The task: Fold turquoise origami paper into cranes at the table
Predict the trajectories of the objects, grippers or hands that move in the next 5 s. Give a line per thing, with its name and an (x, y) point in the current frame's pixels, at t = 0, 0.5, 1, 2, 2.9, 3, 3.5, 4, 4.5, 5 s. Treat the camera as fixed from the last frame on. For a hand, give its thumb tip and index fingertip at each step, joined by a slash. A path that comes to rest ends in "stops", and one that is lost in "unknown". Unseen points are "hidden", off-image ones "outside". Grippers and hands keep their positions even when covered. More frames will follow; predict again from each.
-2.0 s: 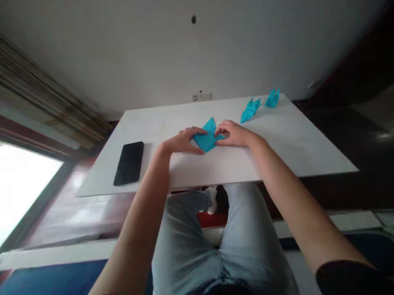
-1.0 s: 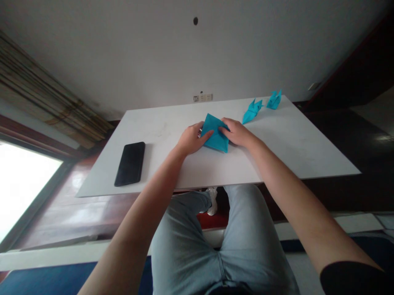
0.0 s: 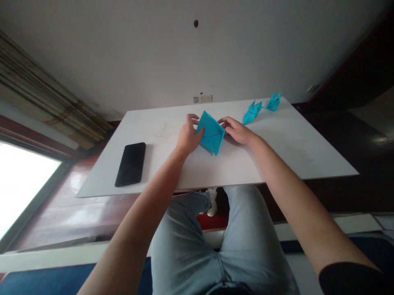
turquoise origami paper: (210, 133) (210, 131) (209, 131) (215, 133) (215, 132) (215, 132) (214, 132) (215, 132) (216, 135) (219, 140)
left hand: (202, 129)/(199, 119) (210, 137)/(211, 127) (208, 130)/(211, 128) (215, 146)/(218, 137) (205, 135)/(207, 125) (203, 137)/(208, 127) (202, 138)/(206, 127) (205, 139)/(209, 125) (210, 133)/(217, 130) (216, 146)/(219, 134)
right hand: (221, 131)/(216, 125) (220, 140)/(216, 131) (215, 135)/(216, 123) (221, 123)/(223, 116) (217, 135)/(212, 130) (217, 135)/(212, 128) (217, 136)/(211, 130) (218, 136)/(213, 127) (218, 135)/(223, 120) (218, 134)/(218, 130)

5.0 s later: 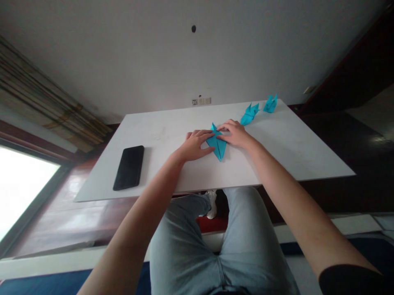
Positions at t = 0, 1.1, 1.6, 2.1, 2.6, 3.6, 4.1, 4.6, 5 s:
turquoise origami paper: (217, 142) (218, 146) (216, 145) (216, 137) (213, 134) (210, 120) (207, 128) (206, 129) (210, 132)
left hand: (213, 149)/(217, 136) (215, 156)/(217, 139) (213, 149)/(209, 133) (209, 137)/(206, 138) (209, 128)/(201, 131) (204, 120)/(200, 131) (210, 129)/(199, 121) (211, 131)/(203, 124) (214, 135)/(207, 125)
right hand: (216, 136)/(216, 132) (220, 134)/(212, 131) (217, 139)/(221, 136) (213, 130)/(218, 129) (213, 131)/(220, 122) (217, 120)/(224, 127) (211, 132)/(218, 121) (212, 128)/(218, 126) (210, 133)/(212, 129)

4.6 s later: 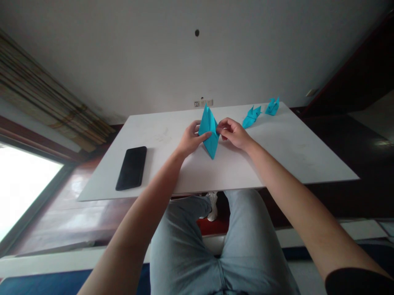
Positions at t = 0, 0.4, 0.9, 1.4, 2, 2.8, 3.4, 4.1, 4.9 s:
turquoise origami paper: (209, 131) (212, 134) (213, 134) (213, 130) (214, 133) (213, 133) (213, 133) (214, 132) (209, 139)
left hand: (213, 133)/(206, 125) (216, 137)/(210, 127) (218, 143)/(209, 127) (217, 136)/(205, 127) (216, 131)/(208, 130) (215, 132)/(205, 130) (216, 135)/(212, 128) (209, 136)/(213, 133) (206, 141)/(207, 135)
right hand: (215, 130)/(220, 128) (213, 135)/(214, 131) (218, 123)/(224, 135) (215, 129)/(218, 130) (214, 133)/(212, 131) (213, 132)/(213, 129) (214, 132)/(215, 130) (215, 133)/(216, 133) (219, 142)/(212, 142)

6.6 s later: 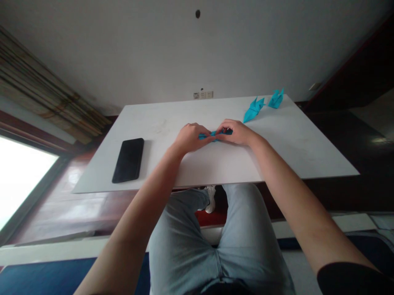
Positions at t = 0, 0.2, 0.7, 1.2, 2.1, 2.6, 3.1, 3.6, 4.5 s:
left hand: (212, 137)/(211, 139) (214, 137)/(213, 136) (212, 134)/(211, 138) (213, 139)/(211, 135) (211, 137)/(212, 135) (213, 141)/(215, 140) (214, 143)/(211, 133) (209, 135)/(211, 131) (212, 139)/(211, 140)

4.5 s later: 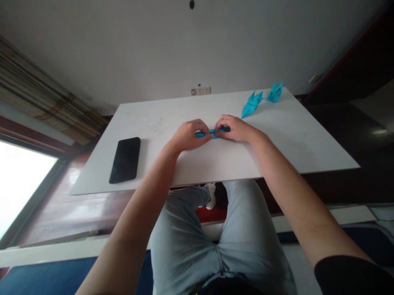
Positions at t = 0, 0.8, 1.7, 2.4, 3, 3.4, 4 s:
turquoise origami paper: (212, 133) (213, 132) (214, 132) (209, 127) (209, 118) (209, 112) (209, 112)
left hand: (210, 136)/(208, 137) (210, 133)/(211, 129) (210, 136)/(209, 131) (204, 128)/(201, 129) (211, 118)/(203, 123) stops
right hand: (217, 135)/(216, 135) (214, 135)/(215, 130) (213, 135)/(216, 126) (211, 132)/(219, 135) (209, 123)/(211, 123) (209, 122)/(213, 116) (209, 121)/(214, 121)

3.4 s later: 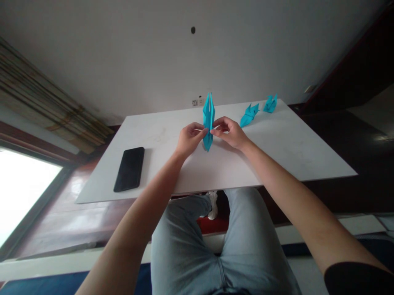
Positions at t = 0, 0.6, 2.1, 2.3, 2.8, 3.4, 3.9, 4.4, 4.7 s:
turquoise origami paper: (209, 124) (209, 124) (213, 132) (213, 131) (211, 129) (212, 127) (210, 127) (210, 126) (208, 124)
left hand: (211, 129)/(205, 130) (210, 126)/(204, 130) (209, 130)/(209, 123) (208, 130)/(209, 123) (211, 128)/(206, 129) (216, 138)/(209, 122) (212, 128)/(209, 125) (209, 125)/(204, 129) (207, 123)/(199, 126)
right hand: (209, 133)/(213, 127) (209, 132)/(213, 131) (214, 128)/(212, 123) (214, 130)/(214, 124) (211, 129)/(216, 124) (214, 125)/(214, 112) (211, 129)/(211, 124) (209, 131)/(212, 133) (211, 129)/(214, 126)

